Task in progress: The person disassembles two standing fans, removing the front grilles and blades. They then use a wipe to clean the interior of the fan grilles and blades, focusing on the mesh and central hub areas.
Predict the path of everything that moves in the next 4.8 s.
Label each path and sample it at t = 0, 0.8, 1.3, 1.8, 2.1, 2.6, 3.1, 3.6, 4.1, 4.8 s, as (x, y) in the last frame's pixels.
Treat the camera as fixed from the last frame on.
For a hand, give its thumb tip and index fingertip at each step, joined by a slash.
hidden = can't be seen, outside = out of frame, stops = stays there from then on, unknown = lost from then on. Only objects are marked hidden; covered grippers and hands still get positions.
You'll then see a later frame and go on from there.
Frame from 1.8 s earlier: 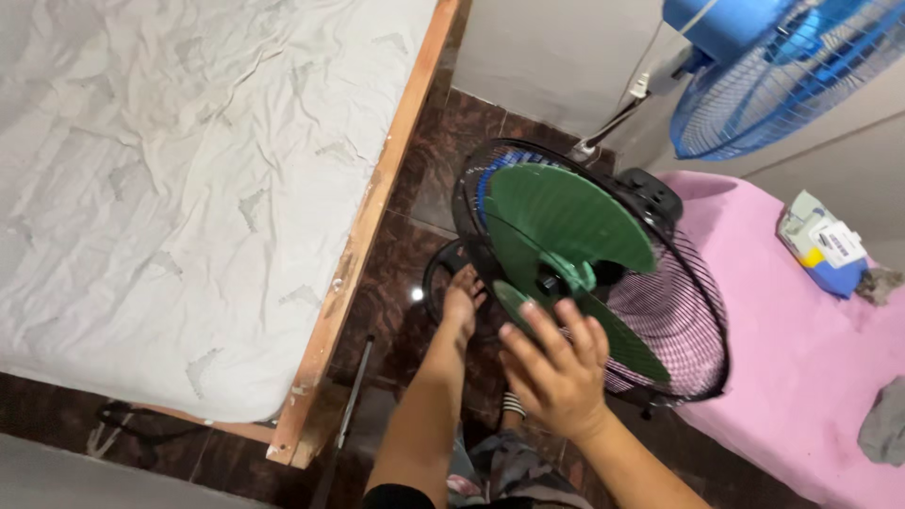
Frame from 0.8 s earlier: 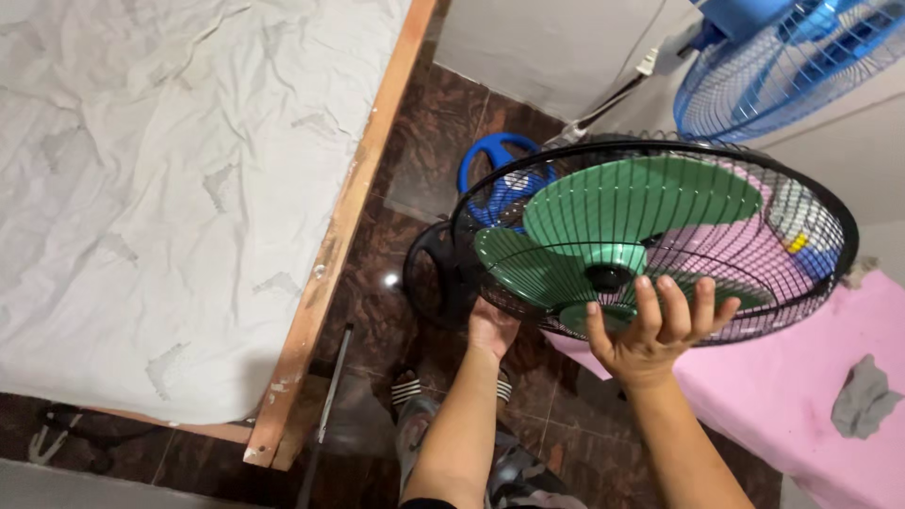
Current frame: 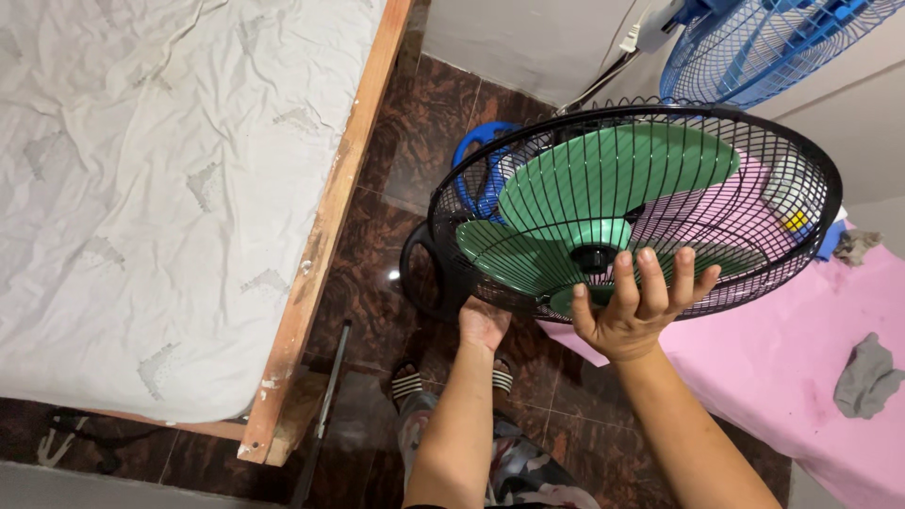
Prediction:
black standing fan with green blades: (619, 226) (617, 224) (610, 229) (629, 238) (649, 245) (649, 240) (657, 244) (654, 247) (642, 246) (629, 247)
left hand: (481, 286)/(492, 272) (493, 275)/(522, 267) (493, 282)/(519, 259) (484, 295)/(507, 265) (496, 300)/(522, 295) (496, 304)/(521, 277) (500, 306)/(524, 278) (476, 297)/(490, 269) (468, 298)/(474, 276) (457, 266)/(491, 246)
right hand: (581, 286)/(619, 254) (619, 289)/(640, 262) (530, 233)/(537, 173) (517, 272)/(537, 177) (527, 274)/(551, 186) (529, 284)/(555, 190) (534, 283)/(562, 189) (543, 288)/(572, 201) (643, 331)/(659, 279) (718, 298)/(866, 224)

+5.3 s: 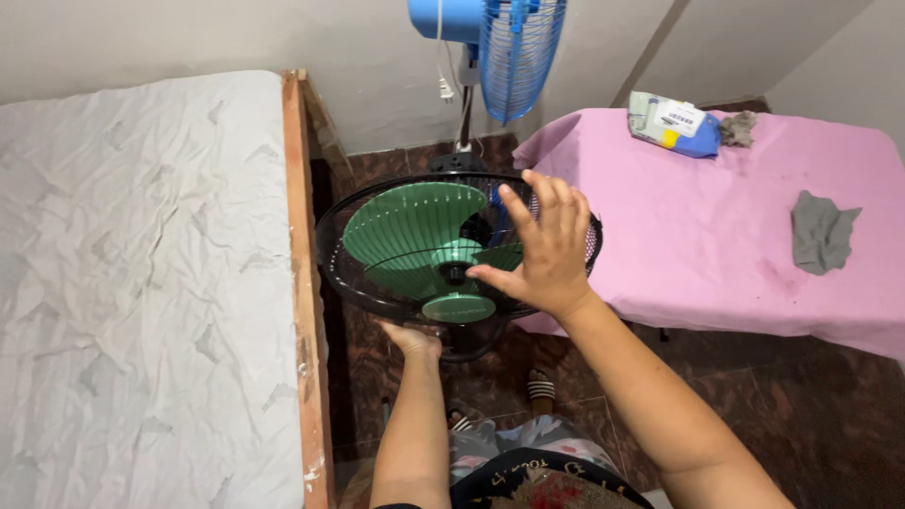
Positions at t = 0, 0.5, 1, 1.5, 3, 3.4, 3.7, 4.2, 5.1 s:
black standing fan with green blades: (460, 249) (447, 256) (438, 250) (458, 258) (450, 257) (446, 279) (455, 294) (521, 322) (767, 378)
left hand: (372, 316)/(400, 289) (363, 277)/(348, 249) (378, 217)/(358, 190) (324, 221)/(319, 200) (353, 225)/(332, 192) (399, 293)/(375, 245) (395, 291)/(387, 245) (487, 301)/(503, 258) (765, 347)/(791, 290)
right hand: (467, 271)/(507, 186) (528, 239)/(520, 203) (465, 202)/(460, 193) (468, 194)/(462, 168) (484, 207)/(478, 202) (474, 242)/(474, 243) (487, 254)/(491, 259) (561, 295)/(564, 302) (825, 392)/(820, 382)

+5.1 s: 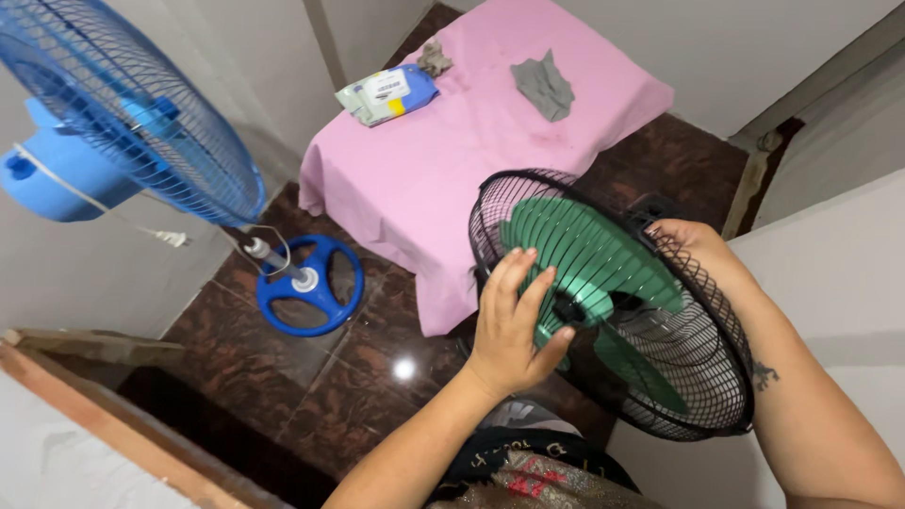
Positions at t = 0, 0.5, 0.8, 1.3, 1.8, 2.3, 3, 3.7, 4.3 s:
black standing fan with green blades: (605, 300) (670, 188) (665, 186) (664, 158) (694, 177) (717, 179) (718, 203) stops
left hand: (572, 327)/(551, 267) (613, 232)/(600, 177) (574, 211)/(560, 169) (562, 221)/(555, 196) (533, 218)/(531, 197) (515, 230)/(512, 215) (300, 209)/(294, 196) (408, 266)/(404, 277) (535, 180)/(517, 156)
right hand: (651, 251)/(643, 245) (725, 154)/(714, 158) (720, 134)/(709, 139) (715, 112)/(707, 120) (747, 133)/(739, 141) (774, 133)/(764, 154) (466, 114)/(460, 102) (503, 213)/(511, 186) (627, 134)/(646, 85)

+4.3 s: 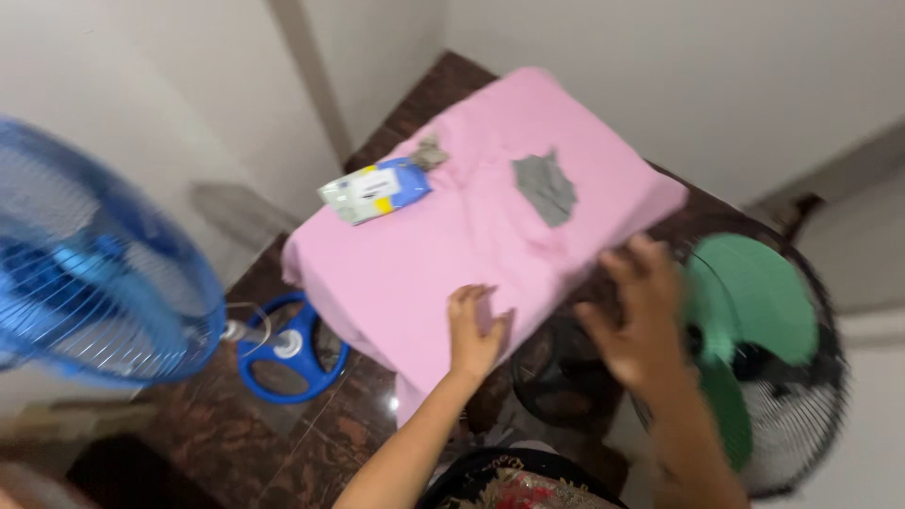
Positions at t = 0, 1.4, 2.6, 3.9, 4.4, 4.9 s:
black standing fan with green blades: (742, 356) (714, 292) (786, 147) hidden hidden hidden
blue standing fan: (85, 262) (85, 262) (85, 262) (85, 262) (96, 251) (143, 227)
left hand: (503, 319)/(488, 291) (671, 291)/(637, 293) (794, 153)/(742, 167) (326, 302)/(310, 301) (161, 352)/(149, 363) (163, 356)/(158, 365)
right hand: (592, 315)/(615, 272) (779, 274)/(773, 271) (848, 115)/(847, 130) (458, 259)/(448, 253) (260, 278)/(256, 292) (226, 237)/(193, 275)

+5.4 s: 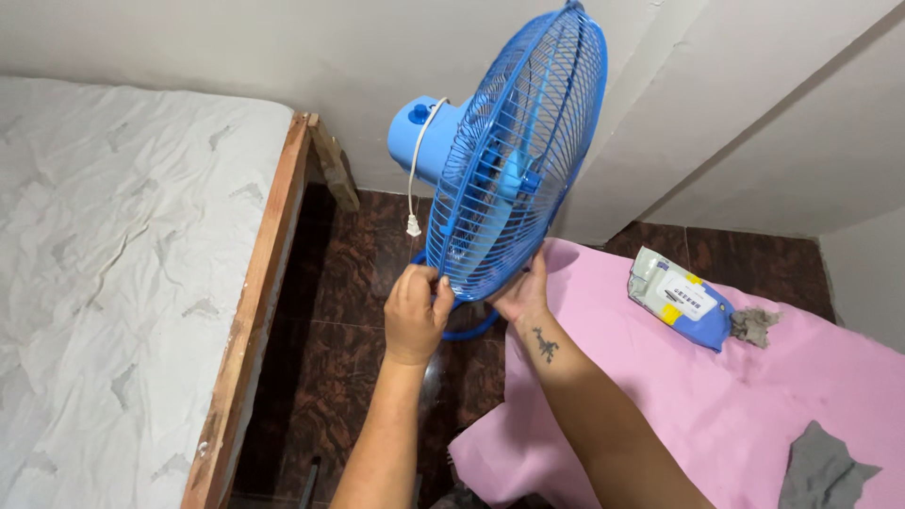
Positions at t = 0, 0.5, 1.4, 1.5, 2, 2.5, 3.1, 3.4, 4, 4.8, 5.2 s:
blue standing fan: (503, 167) (491, 210) (452, 262) (452, 266) (453, 262) (444, 276) (444, 268) (443, 267) (434, 255) (436, 257) (441, 259)
left hand: (446, 277)/(436, 277) (411, 340)/(399, 339) (307, 426)/(297, 417) (312, 432)/(302, 425) (345, 464)/(327, 458) (373, 490)/(315, 486) (412, 438)/(360, 410) (367, 422)/(332, 385) (366, 404)/(322, 373) (281, 385)/(261, 367) (280, 346)/(276, 356)
right hand: (542, 236)/(491, 230) (526, 294)/(468, 285) (481, 390)/(453, 385) (488, 391)/(463, 395) (553, 434)/(546, 409) (446, 488)/(427, 425) (421, 406)/(454, 318) (363, 395)/(419, 318) (361, 343)/(403, 282) (333, 409)/(359, 337) (325, 415)/(351, 344)

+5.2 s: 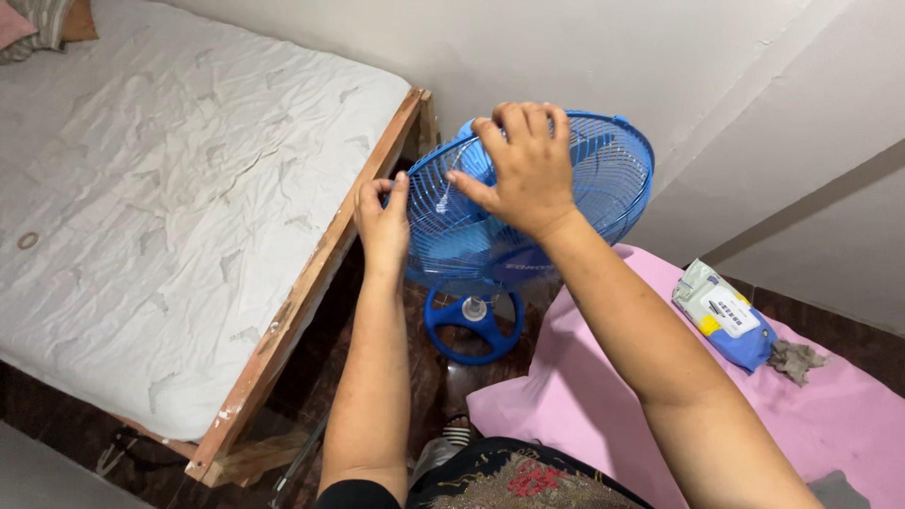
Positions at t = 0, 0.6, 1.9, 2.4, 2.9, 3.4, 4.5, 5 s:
left hand: (404, 176)/(394, 190) (409, 169)/(393, 184) (508, 187)/(453, 141) (508, 185)/(451, 140) (467, 194)/(421, 155) (405, 274)/(422, 271) (405, 273)/(415, 266) (395, 260)/(413, 256)
right hand: (448, 175)/(480, 124) (444, 182)/(476, 129) (594, 85)/(605, 132) (594, 83)/(610, 133) (460, 181)/(464, 131) (468, 168)/(469, 116) (465, 160)/(468, 111) (466, 159)/(471, 111)

